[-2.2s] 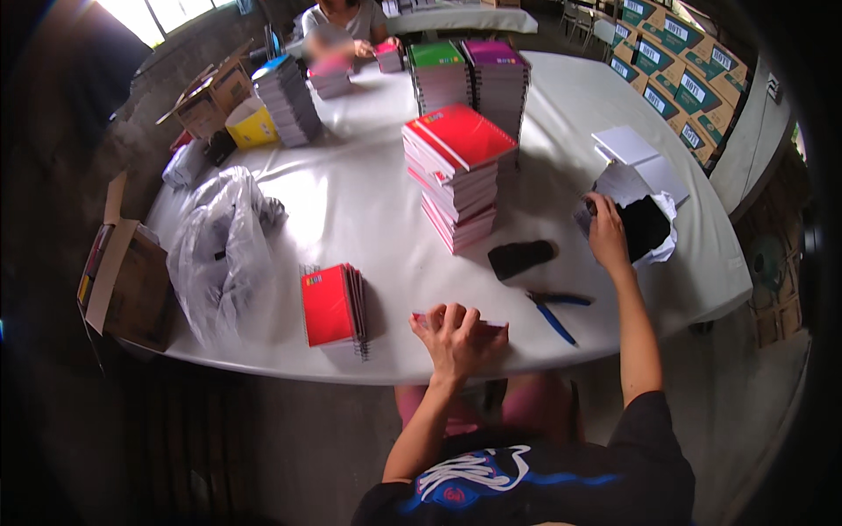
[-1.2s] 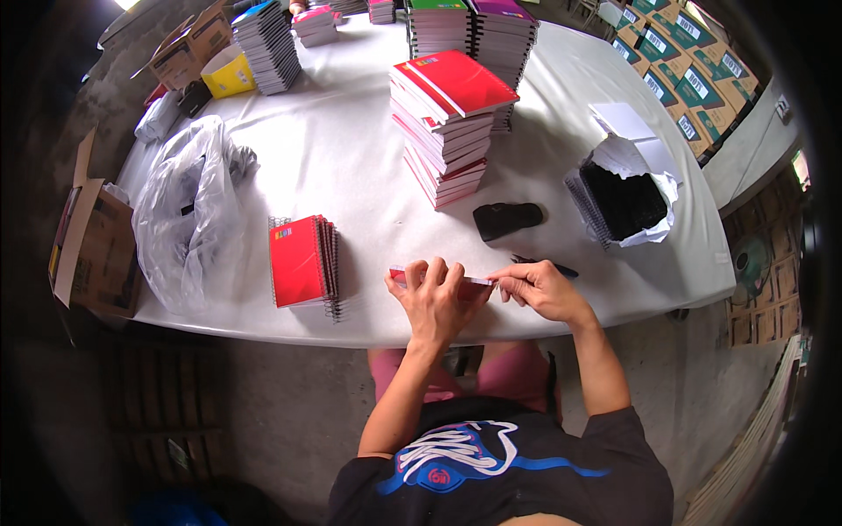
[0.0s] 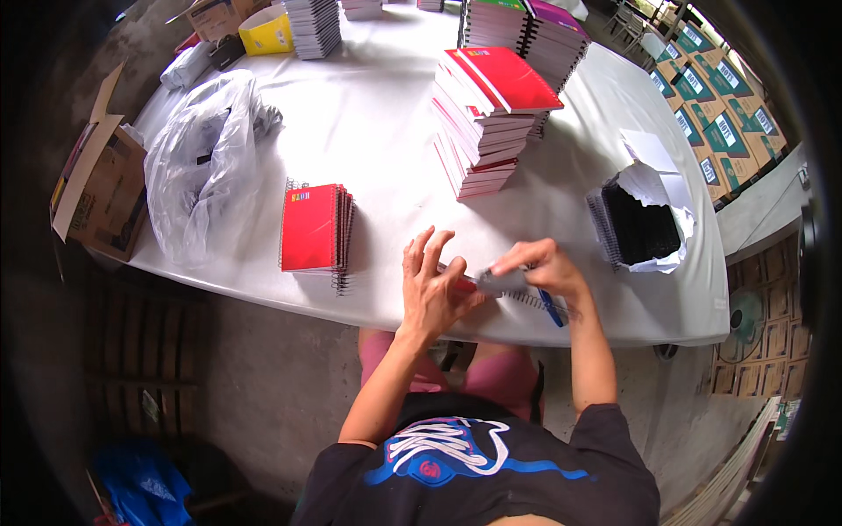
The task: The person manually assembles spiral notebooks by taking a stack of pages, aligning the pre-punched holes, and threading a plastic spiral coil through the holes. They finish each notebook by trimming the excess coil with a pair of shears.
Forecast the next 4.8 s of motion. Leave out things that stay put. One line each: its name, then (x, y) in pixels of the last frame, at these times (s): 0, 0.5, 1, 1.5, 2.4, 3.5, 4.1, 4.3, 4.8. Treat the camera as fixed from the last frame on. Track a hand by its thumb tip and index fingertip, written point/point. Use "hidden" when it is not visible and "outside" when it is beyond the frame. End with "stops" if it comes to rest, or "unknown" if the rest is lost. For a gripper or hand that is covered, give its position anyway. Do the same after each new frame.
red notebook: (460, 285) (465, 281) (466, 280) (463, 281) (449, 255) (304, 226) (301, 230) (307, 226) (307, 226)
red notebook: (507, 79) (507, 79) (507, 79) (507, 79) (507, 79) (507, 79) (497, 79) (523, 77) (458, 270)
black rubber pad: (503, 280) (496, 257) (502, 260) (496, 216) (525, 213) stops
blue-handled shears: (551, 305) (551, 305) (551, 305) (551, 305) (475, 299) (549, 289) stops
black spiral coil: (518, 297) (501, 288) (482, 285) (473, 275) (459, 245) (275, 218) stops
left hand: (489, 293)/(457, 275) (484, 295)/(449, 267) (482, 290)/(427, 244) (465, 274)/(422, 252) (447, 271)/(385, 236) (293, 263)/(275, 250) (303, 246)/(280, 240) (304, 244)/(268, 245) (491, 288)/(470, 257)
right hand: (514, 282)/(503, 270) (508, 268)/(496, 259) (488, 263)/(473, 249) (519, 243)/(509, 215) (467, 319)/(470, 283) (327, 203)/(329, 177) (516, 66)/(544, 39) (542, 88)/(567, 79) (495, 292)/(488, 257)

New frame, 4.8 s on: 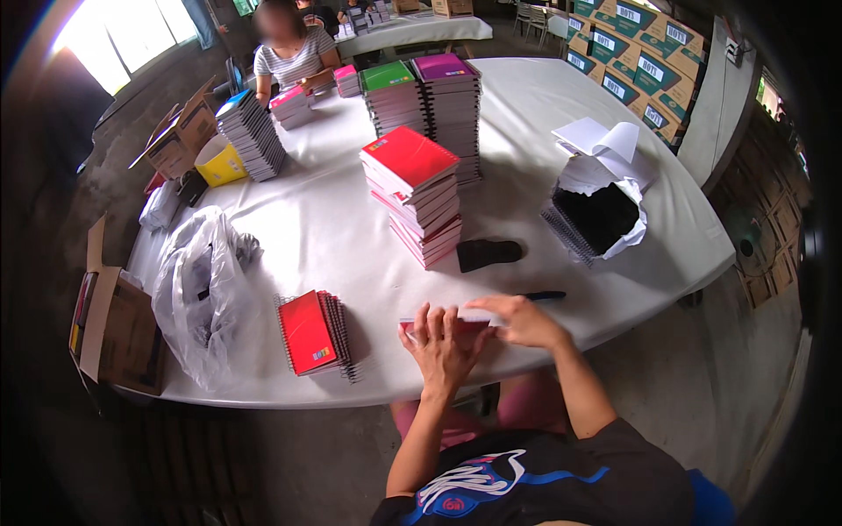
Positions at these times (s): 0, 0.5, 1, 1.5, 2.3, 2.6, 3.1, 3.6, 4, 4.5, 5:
black rubber pad: (489, 254) (489, 254) (489, 254) (489, 254) (483, 252) (509, 273) (501, 333) (475, 318) (479, 331) (443, 313) (446, 306)
black spiral coil: hidden (555, 219) (529, 294) (499, 323) (507, 333) (509, 331) (486, 331) (498, 334) (492, 341) (467, 331) (460, 327)
left hand: (482, 330)/(452, 311) (480, 326)/(456, 320) (476, 331)/(451, 323) (481, 331)/(454, 324) (479, 332)/(446, 323) (478, 335)/(442, 332) (479, 337)/(445, 334) (475, 341)/(436, 331) (466, 337)/(436, 324) (471, 336)/(411, 317) (464, 332)/(412, 320)
right hand: (488, 331)/(470, 305) (563, 230)/(561, 220) (508, 292)/(489, 278) (487, 323)/(479, 323) (495, 270)/(478, 248) (504, 294)/(484, 283) (503, 322)/(485, 320) (484, 319)/(473, 314) (489, 321)/(470, 325) (468, 313)/(441, 309) (470, 299)/(446, 293)

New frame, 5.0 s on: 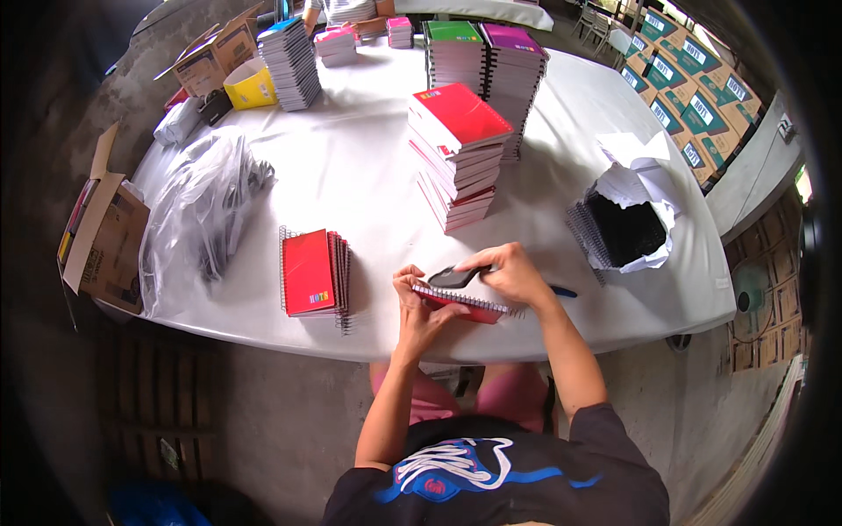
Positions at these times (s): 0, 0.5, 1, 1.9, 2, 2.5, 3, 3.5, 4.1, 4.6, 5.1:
red notebook: (459, 304) (444, 279) (447, 271) (325, 311) (314, 275) (317, 266) stops
red notebook: (463, 114) (463, 114) (463, 114) (463, 114) (463, 114) (463, 114) (475, 109) (449, 293) stops
black rubber pad: (457, 276) (498, 243) stops
blue-handled shears: (553, 292) (551, 297) (465, 322) (548, 302) stops
black spiral coil: (468, 301) (454, 271) (451, 268) (329, 305) (311, 228) (291, 268) stops
black spiral coil: hidden hidden hidden hidden hidden hidden hidden hidden (572, 248) (518, 289) (519, 298)
left hand: (469, 308)/(419, 283) (439, 292)/(383, 263) (435, 297)/(379, 275) (340, 308)/(284, 291) (278, 290)/(219, 278) (303, 289)/(290, 274) (291, 292)/(257, 288) (498, 305)/(492, 267) (494, 301)/(469, 292) (490, 301)/(469, 289) (495, 303)/(470, 282)
right hand: (483, 276)/(460, 263) (542, 309)/(550, 282) (463, 337)/(455, 310) (362, 302)/(326, 271) (320, 249)/(299, 211) (334, 258)/(345, 214) (502, 115)/(525, 109) (483, 290)/(485, 277) (569, 245)/(559, 224) (508, 295)/(503, 282) (509, 310)/(496, 290)

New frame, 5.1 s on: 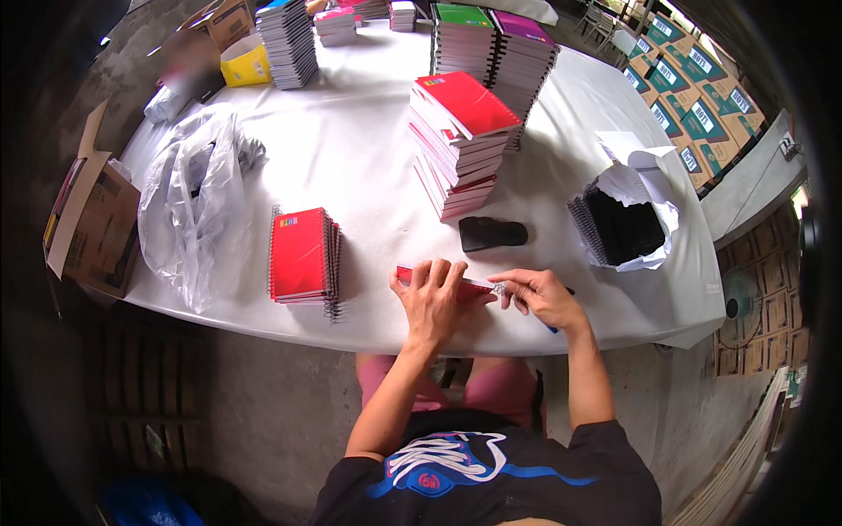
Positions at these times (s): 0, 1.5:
black rubber pad: (493, 234) (484, 302)
black spiral coil: (513, 291) (521, 318)
left hand: (488, 294)/(463, 273) (461, 300)/(432, 280)

